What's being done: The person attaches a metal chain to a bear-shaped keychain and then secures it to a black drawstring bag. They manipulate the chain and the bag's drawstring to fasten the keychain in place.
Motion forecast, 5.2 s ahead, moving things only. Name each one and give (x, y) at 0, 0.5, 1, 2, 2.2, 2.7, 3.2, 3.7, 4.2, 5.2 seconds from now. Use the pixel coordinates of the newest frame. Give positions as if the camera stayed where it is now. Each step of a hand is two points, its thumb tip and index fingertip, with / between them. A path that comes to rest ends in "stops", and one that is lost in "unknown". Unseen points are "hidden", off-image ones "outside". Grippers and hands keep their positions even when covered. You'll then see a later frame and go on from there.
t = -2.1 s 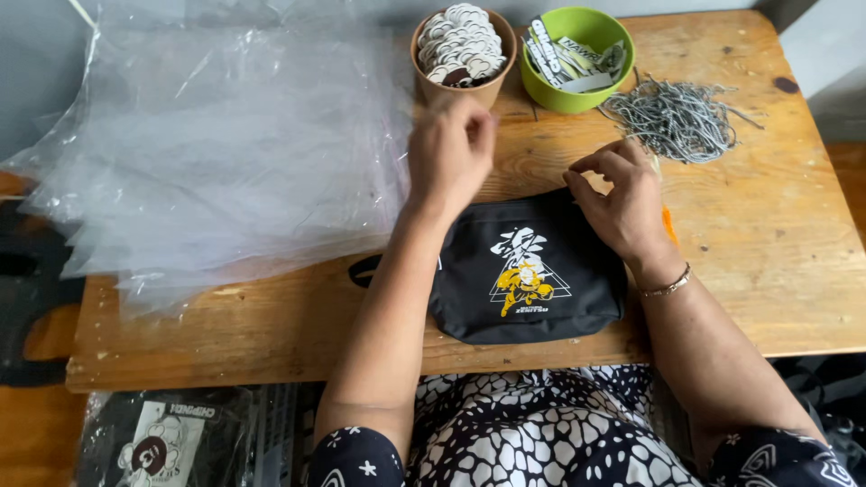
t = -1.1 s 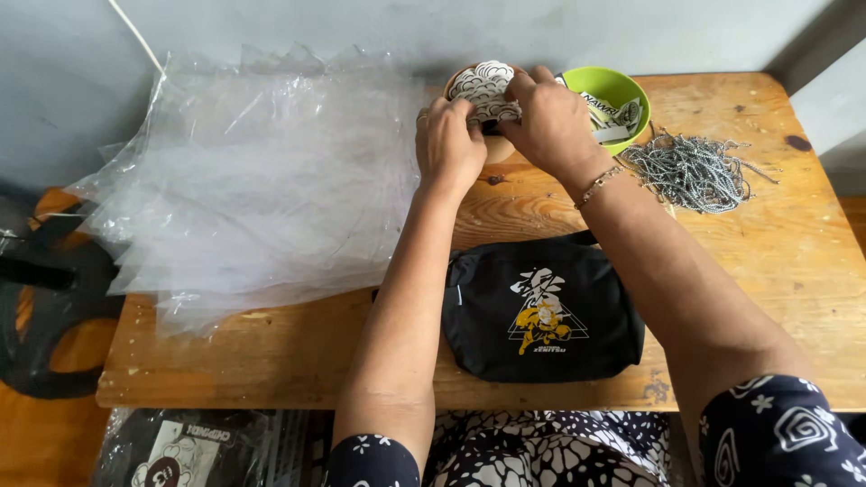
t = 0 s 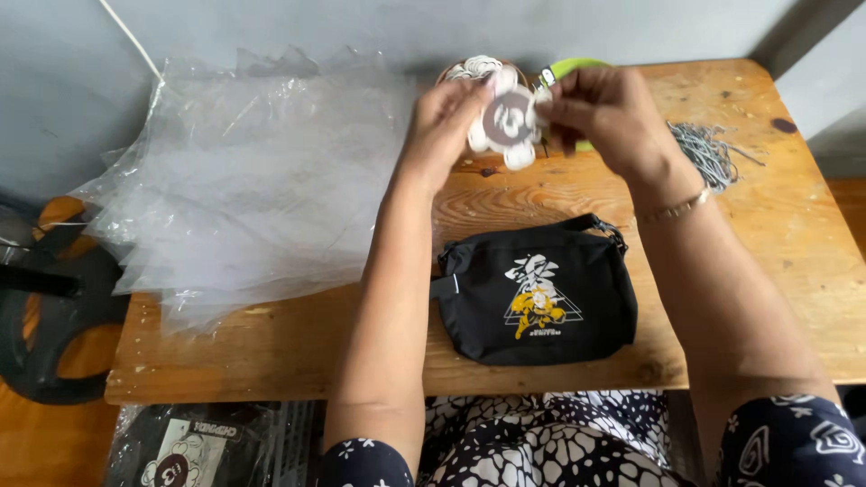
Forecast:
bear-shaped brown and white tag: (509, 118) (542, 217) (545, 244) (540, 236) (539, 243) (538, 236) (541, 250) (534, 265) (536, 260) (542, 235)
thin silver chain: hidden hidden hidden (623, 181) (620, 163) (568, 205) (567, 207) (567, 221) (600, 198) (542, 208)
left hand: (486, 86)/(493, 106) (543, 215)/(536, 190) (557, 229)/(560, 213) (546, 210)/(549, 206) (551, 218)/(546, 210) (543, 208)/(546, 196) (565, 211)/(567, 197) (547, 234)/(552, 229) (557, 226)/(550, 230) (530, 209)/(540, 199)
right hand: (536, 108)/(548, 112) (564, 210)/(565, 204) (618, 159)/(619, 152) (617, 171)/(624, 164) (623, 165)/(632, 165) (582, 210)/(578, 207) (555, 212)/(560, 212) (576, 214)/(581, 221) (614, 179)/(615, 194) (544, 221)/(547, 215)

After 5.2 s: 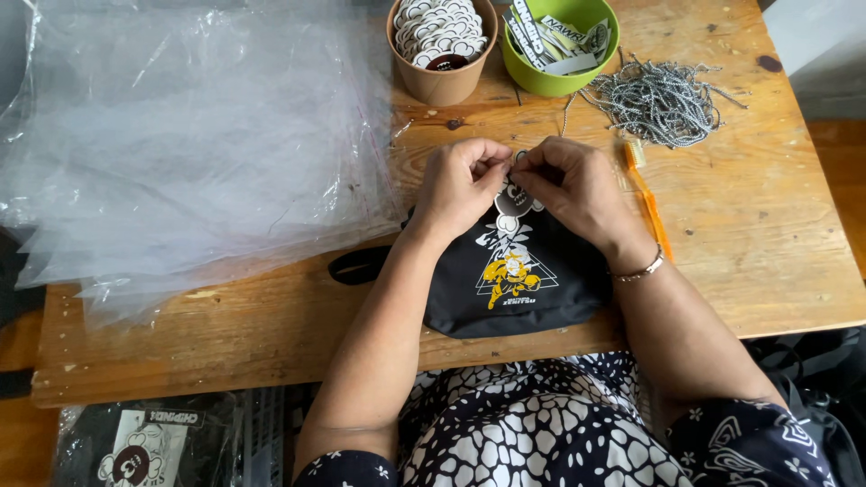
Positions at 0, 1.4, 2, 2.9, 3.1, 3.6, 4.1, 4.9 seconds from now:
bear-shaped brown and white tag: (514, 196) (517, 178) (528, 186) (524, 193) (527, 197) (529, 195) (536, 192) (528, 186)
thin silver chain: (514, 165) (522, 159) (521, 158) (530, 148) (534, 149) hidden hidden hidden
left hand: (501, 167)/(512, 154) (514, 166)/(523, 128) (510, 162)/(510, 116) (526, 152)/(528, 154) (534, 152)/(536, 155) (536, 152)/(533, 163) (544, 157)/(543, 158) (528, 145)/(533, 150)
right hand: (517, 180)/(520, 172) (530, 160)/(532, 153) (525, 162)/(527, 152) (522, 168)/(529, 160) (525, 169)/(531, 161) (531, 167)/(536, 159) (538, 158)/(537, 148) (536, 160)/(537, 157)

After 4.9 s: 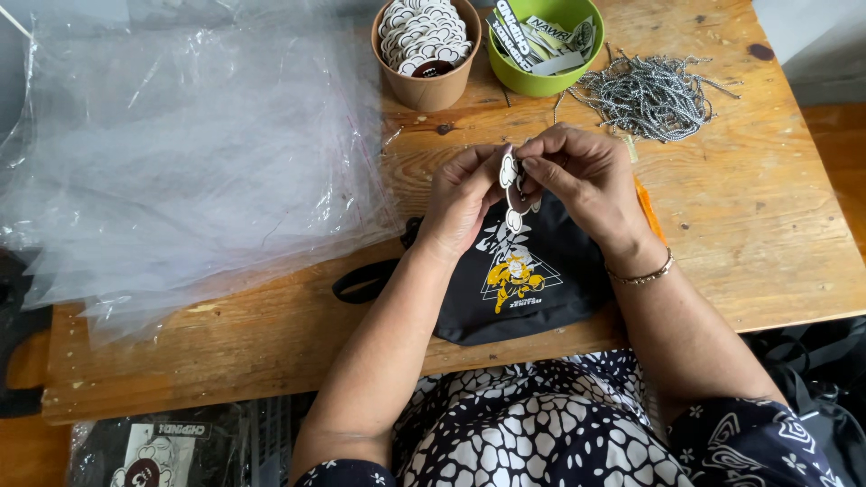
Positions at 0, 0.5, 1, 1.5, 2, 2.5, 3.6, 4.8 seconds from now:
left hand: (513, 149)/(519, 153) (516, 161)/(519, 158) (519, 158)/(522, 160) (521, 143)/(528, 160) (518, 144)/(528, 159) (517, 162)/(512, 145) (531, 159)/(530, 154) (507, 155)/(509, 145)

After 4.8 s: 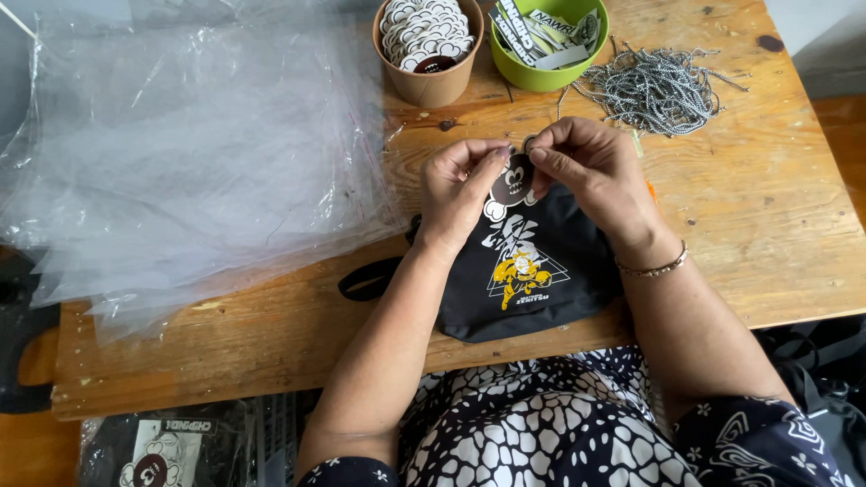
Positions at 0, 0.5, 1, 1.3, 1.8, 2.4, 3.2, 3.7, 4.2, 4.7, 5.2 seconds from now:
bear-shaped brown and white tag: (511, 180) (512, 183) (504, 174) (505, 173) (512, 182) (523, 185) (525, 183) (529, 182) (523, 199) stops
thin silver chain: (529, 143) (529, 144) (531, 163) (533, 180) (517, 157) (521, 153) (529, 158) (532, 157) (524, 163) hidden hidden
left hand: (509, 151)/(511, 141) (510, 152)/(511, 143) (494, 147)/(497, 139) (494, 144)/(497, 136) (508, 155)/(513, 147) (516, 160)/(518, 150) (521, 161)/(526, 149) (524, 162)/(528, 149) (516, 155)/(527, 149) (521, 156)/(524, 152) (523, 166)/(520, 140)
right hand: (532, 153)/(535, 154) (533, 151)/(535, 156) (535, 167)/(539, 169) (534, 180)/(536, 181) (521, 163)/(524, 163) (530, 152)/(527, 147) (528, 163)/(545, 147) (531, 160)/(547, 150) (525, 168)/(541, 160) (525, 175)/(535, 163) (522, 175)/(530, 162)

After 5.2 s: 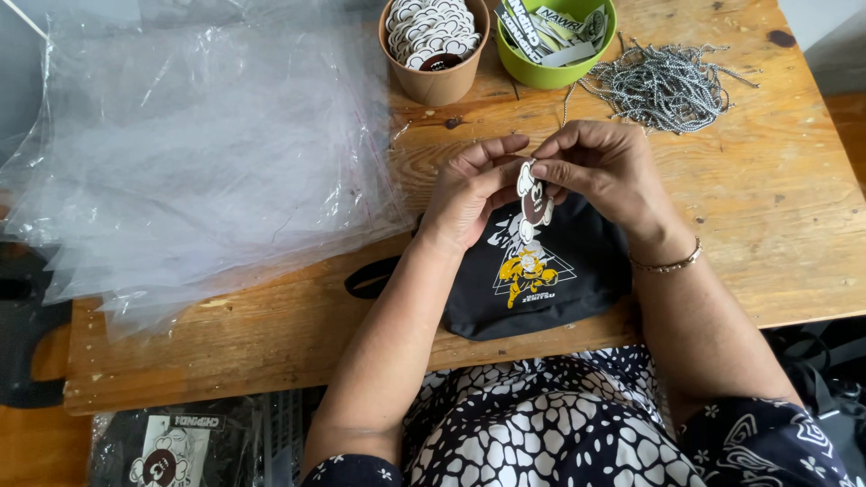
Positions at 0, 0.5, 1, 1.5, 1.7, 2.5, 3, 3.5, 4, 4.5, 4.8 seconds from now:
bear-shaped brown and white tag: (533, 202) (528, 200) (522, 197) (521, 200) (527, 202) (527, 199) (522, 182) (520, 168) (536, 214) (548, 251) (629, 281)
thin silver chain: hidden hidden hidden hidden hidden hidden (511, 178) (521, 186) (523, 164) (529, 177) (533, 184)
left hand: (528, 164)/(526, 138) (525, 158)/(523, 135) (524, 159)/(514, 129) (521, 163)/(506, 129) (514, 154)/(507, 128) (518, 147)/(522, 155) (481, 143)/(485, 149) (491, 144)/(490, 150) (502, 143)/(505, 154) (527, 157)/(524, 164) (542, 209)/(524, 197)
right hand: (528, 173)/(536, 160) (530, 167)/(538, 158) (524, 166)/(532, 158) (522, 170)/(528, 163) (526, 169)/(534, 160) (531, 165)/(539, 160) (525, 206)/(520, 199) (529, 204)/(534, 196) (535, 166)/(539, 170) (534, 209)/(537, 200) (612, 237)/(629, 258)

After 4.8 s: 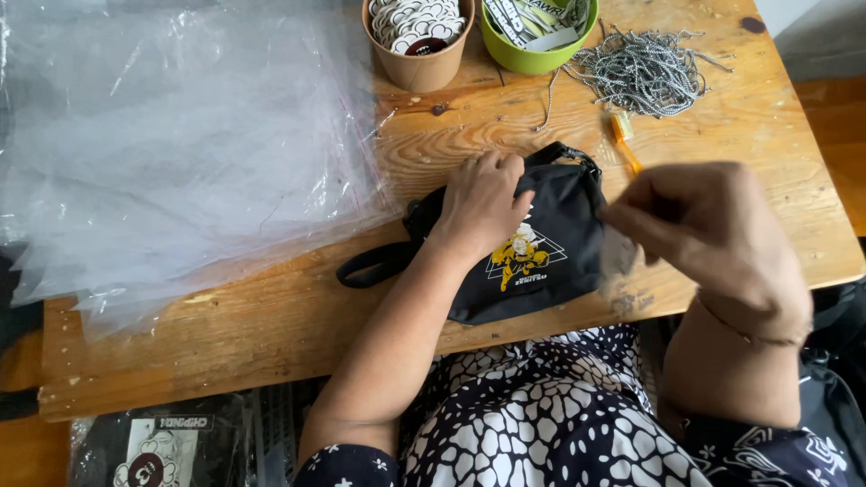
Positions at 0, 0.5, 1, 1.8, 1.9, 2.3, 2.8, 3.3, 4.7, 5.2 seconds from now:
bear-shaped brown and white tag: (621, 257) (552, 238) (546, 229) stops
thin silver chain: (522, 168) (527, 179) hidden hidden hidden hidden hidden (528, 182) stops
left hand: (531, 193)/(513, 181) (515, 206)/(498, 173) (531, 151)/(535, 148) (553, 159)/(554, 147) (551, 160)/(549, 144) (543, 165)/(542, 137) (539, 162)/(532, 120) (528, 148)/(528, 142) (532, 172)/(530, 169) (529, 169)/(527, 166)
right hand: (604, 215)/(621, 235) (533, 187)/(540, 191) (531, 192)/(535, 195) (529, 200)/(530, 200) (530, 202)/(530, 202) (531, 201)/(533, 202) (528, 202)/(532, 203) (529, 198)/(531, 198) stops

